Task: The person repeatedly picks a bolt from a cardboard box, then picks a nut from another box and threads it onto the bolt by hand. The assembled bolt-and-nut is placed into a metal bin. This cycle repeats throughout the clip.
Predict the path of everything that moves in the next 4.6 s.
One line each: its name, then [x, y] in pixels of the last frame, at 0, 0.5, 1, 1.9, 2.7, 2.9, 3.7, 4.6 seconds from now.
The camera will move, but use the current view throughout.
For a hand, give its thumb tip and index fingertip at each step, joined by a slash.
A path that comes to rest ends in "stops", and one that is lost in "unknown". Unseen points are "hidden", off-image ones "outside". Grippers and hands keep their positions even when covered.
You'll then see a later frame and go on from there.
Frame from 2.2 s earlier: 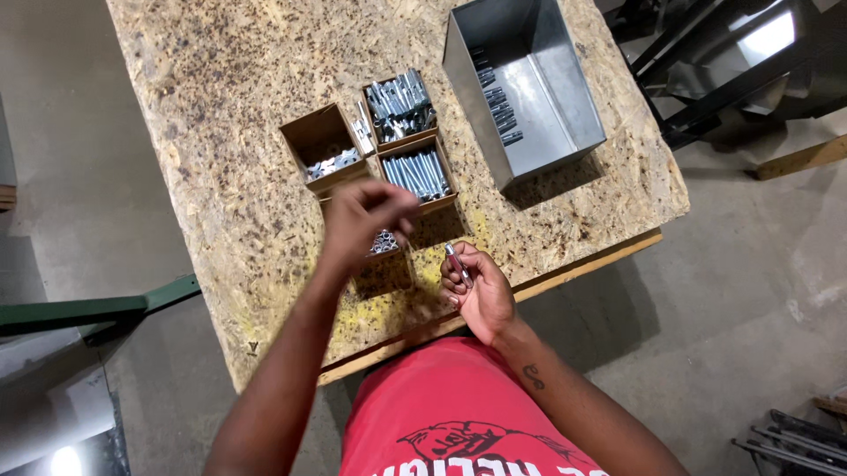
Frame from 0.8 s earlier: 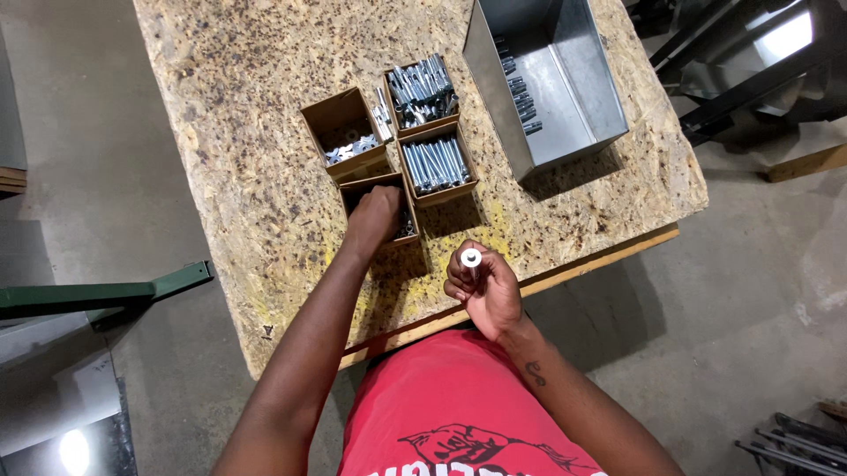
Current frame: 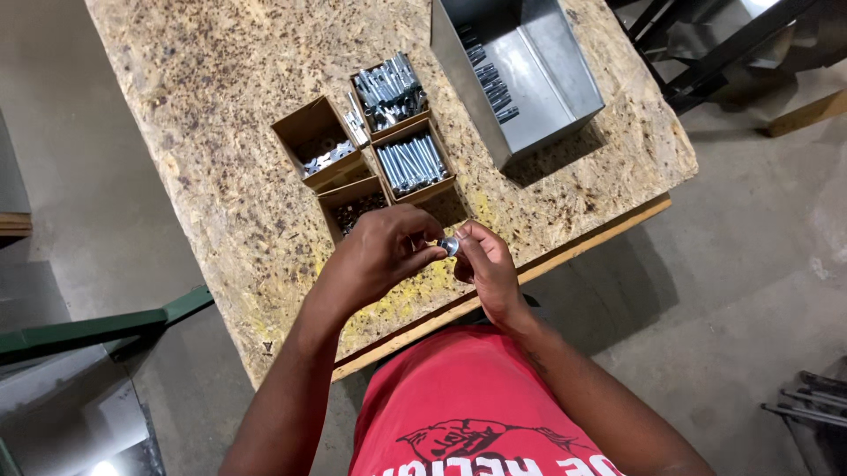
steel bolt with sleeve: [458, 249] [469, 249] [484, 246] [522, 227] [554, 183] [560, 175] [567, 171] [498, 136]
flat steel washer: [451, 246] [461, 247] [484, 240] [519, 225] [548, 182] [552, 173] [543, 173] [485, 141]
steel hex nut: [445, 245] [457, 246] [487, 238] [534, 213] [573, 160] [571, 154] [539, 173] hidden
left hand: [444, 255]/[440, 244] [455, 252]/[449, 247] [488, 247]/[492, 225] [535, 212]/[528, 199] [571, 163]/[573, 155] [569, 153]/[563, 156] [543, 175]/[537, 170] [406, 183]/[398, 178]
right hand: [457, 230]/[457, 251] [476, 226]/[474, 251] [479, 230]/[466, 227] [516, 210]/[517, 222] [546, 163]/[548, 179] [551, 153]/[555, 173] [551, 179]/[547, 172] [502, 145]/[498, 141]

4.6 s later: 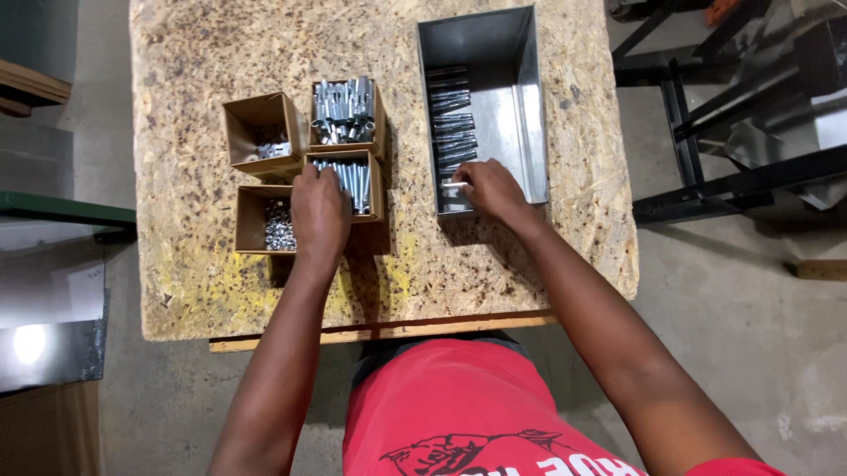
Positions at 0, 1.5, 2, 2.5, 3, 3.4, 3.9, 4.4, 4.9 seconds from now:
steel bolt: hidden [440, 188] [467, 216] [440, 209] [442, 220] [395, 252] [365, 270] [361, 295] [348, 299]
steel sleeve tube: hidden hidden hidden [346, 151] [394, 210] [389, 251] [367, 273] [361, 298] [348, 302]
left hand: [343, 200]/[333, 192] [429, 184]/[428, 173] [370, 126]/[364, 122] [319, 136]/[316, 131] [393, 199]/[400, 199] [347, 214]/[380, 206] [271, 142]/[267, 134] [300, 125]/[307, 125] [301, 147]/[299, 134]
right hand: [458, 195]/[456, 189] [451, 173]/[429, 167] [468, 203]/[451, 204] [441, 209]/[428, 188] [426, 223]/[425, 201] [390, 262]/[387, 229] [365, 266]/[365, 261] [364, 293]/[362, 285] [350, 296]/[348, 290]

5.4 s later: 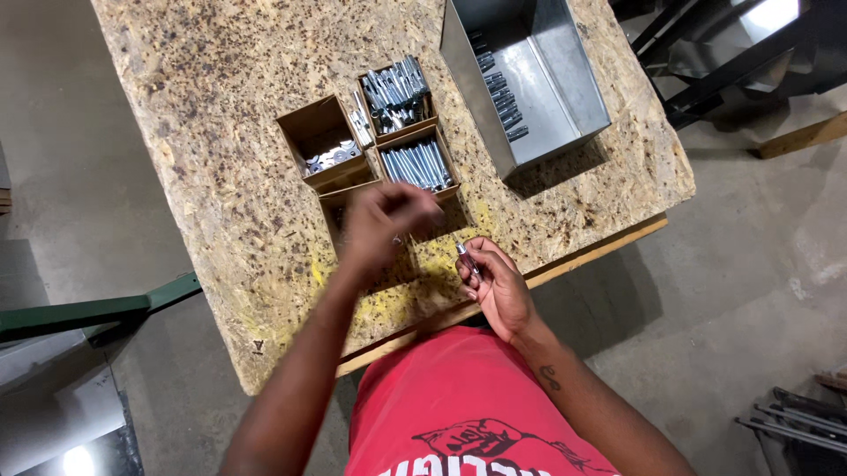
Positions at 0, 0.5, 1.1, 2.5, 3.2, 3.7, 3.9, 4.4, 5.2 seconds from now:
steel bolt: [470, 262] [476, 262] [486, 254] [479, 262] [481, 268] [485, 270] [485, 272] [479, 275] [473, 274]
steel sleeve tube: [471, 264] [478, 266] [488, 259] [481, 266] [482, 272] [486, 274] [487, 276] [480, 279] [472, 277]
left hand: [438, 204]/[432, 200] [417, 207]/[418, 204] [375, 220]/[376, 211] [376, 215]/[382, 205] [377, 213]/[379, 210] [375, 215]/[376, 216] [379, 218]/[377, 223] [388, 225]/[392, 216] [454, 274]/[471, 256]
right hand: [471, 252]/[464, 252] [479, 249]/[471, 248] [489, 240]/[479, 243] [484, 250]/[474, 251] [486, 257]/[477, 257] [490, 260]/[482, 261] [490, 261]/[482, 262] [483, 263]/[474, 264] [477, 258]/[461, 254]

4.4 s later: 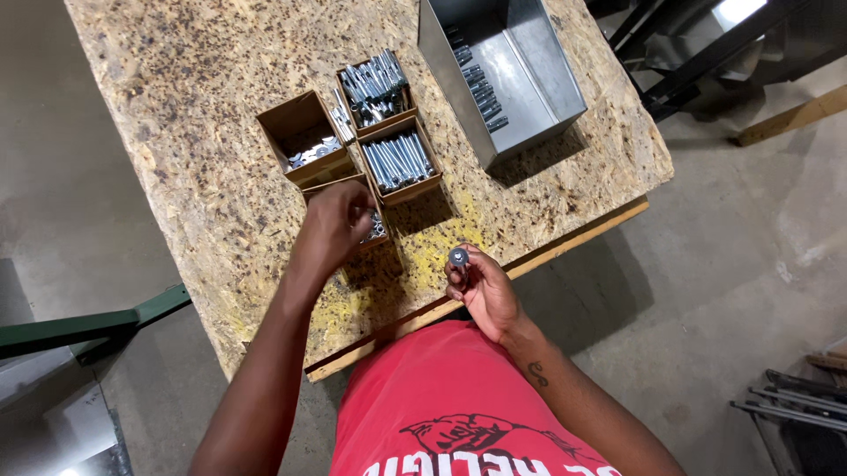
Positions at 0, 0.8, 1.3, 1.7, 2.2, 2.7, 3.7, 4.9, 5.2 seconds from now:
steel bolt: [461, 266] [453, 264] [447, 260] [439, 261] [433, 261] [437, 258] [444, 267] [429, 264] [433, 266]
steel sleeve tube: [462, 270] [453, 267] hidden hidden hidden [439, 262] [446, 268] [432, 264] hidden
flat steel washer: [458, 257] [451, 252] [443, 253] [437, 254] [429, 255] [431, 251] [436, 265] [423, 261] [428, 263]
steel hex nut: hidden [449, 250] [439, 252] [432, 254] [421, 256] [429, 250] [430, 267] [413, 259] [421, 260]
left hand: [368, 220]/[373, 212] [433, 264]/[448, 244] [431, 256]/[444, 234] [425, 259]/[435, 235] [420, 262]/[428, 241] [415, 263]/[415, 244] [424, 274]/[441, 255] [421, 264]/[428, 250] [425, 264]/[418, 252]
right hand: [464, 254]/[455, 255] [457, 247]/[441, 245] [451, 250]/[438, 246] [443, 253]/[433, 251] [437, 255]/[422, 257] [444, 253]/[425, 250] [446, 267]/[432, 262] [426, 266]/[415, 265] [436, 267]/[425, 271]

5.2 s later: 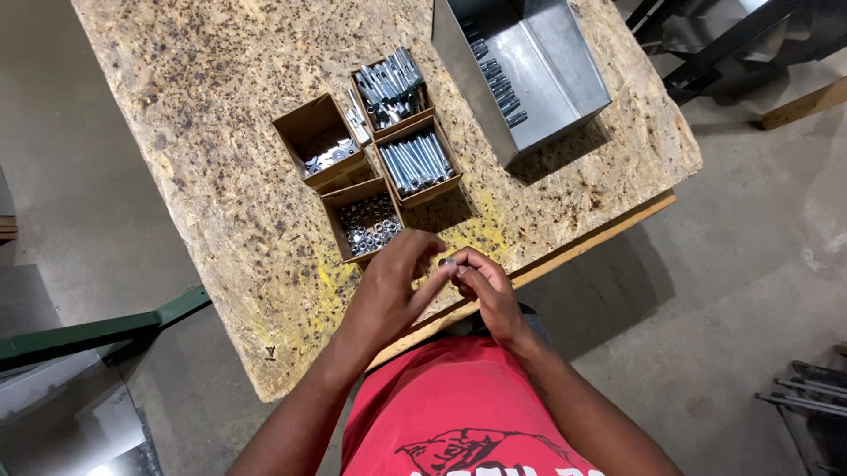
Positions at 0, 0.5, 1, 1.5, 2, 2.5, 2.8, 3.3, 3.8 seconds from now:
steel bolt: [457, 267] [466, 264] [475, 260] [494, 243] [512, 226] [517, 191] [520, 173] [503, 146] [500, 147]
steel sleeve tube: hidden hidden hidden hidden hidden hidden [523, 173] [503, 145] [500, 147]
flat steel washer: [451, 264] [463, 261] [475, 258] [492, 239] [510, 221] [514, 184] [516, 165] hidden hidden
steel hex nut: [447, 263] [461, 260] [474, 257] [494, 235] [512, 213] [512, 180] [512, 164] hidden hidden
left hand: [452, 268]/[443, 255] [456, 267]/[452, 266] [474, 261]/[473, 256] [503, 253]/[501, 249] [513, 218]/[509, 214] [524, 224]/[528, 222] [486, 173]/[485, 170] [438, 173]/[432, 158] [439, 178]/[434, 154]
right hand: [460, 269]/[448, 273] [457, 268]/[449, 274] [475, 256]/[469, 262] [501, 254]/[492, 258] [509, 218]/[507, 230] [522, 229]/[506, 236] [532, 163]/[515, 167] [509, 149]/[507, 145] [510, 150]/[507, 136]

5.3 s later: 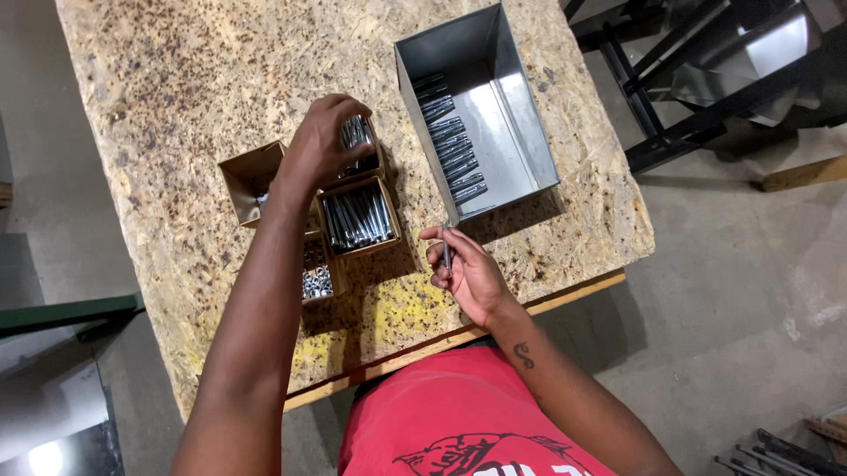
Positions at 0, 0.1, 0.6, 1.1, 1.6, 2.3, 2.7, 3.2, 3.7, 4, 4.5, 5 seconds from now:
steel bolt: [446, 247] [443, 247] [413, 239] [377, 259] [383, 285] [382, 320] [396, 328] [389, 319] [382, 333] [389, 335] stops
steel sleeve tube: hidden [377, 143] [379, 215] [347, 254] [376, 290] [383, 325] [396, 332] [391, 324] [383, 337] [390, 339] stops
flat steel washer: hidden hidden hidden hidden hidden hidden hidden [323, 270] [367, 331] [387, 324] stops
left hand: [370, 152]/[370, 119] [386, 160]/[382, 126] [394, 240]/[388, 201] [356, 265]/[342, 228] [373, 312]/[367, 268] [293, 178]/[296, 173] [292, 172]/[294, 179] [312, 265]/[318, 265] [354, 337]/[357, 317] [323, 264]/[322, 255] [330, 255]/[331, 253] [331, 269]/[334, 261]
right hand: [447, 233]/[428, 232] [445, 232]/[422, 228] [417, 244]/[407, 222] [383, 266]/[375, 246] [384, 268]/[371, 260] [385, 307]/[372, 305] [399, 316]/[384, 317] [392, 306]/[377, 312] [384, 321]/[374, 327] [395, 327]/[386, 330] stops

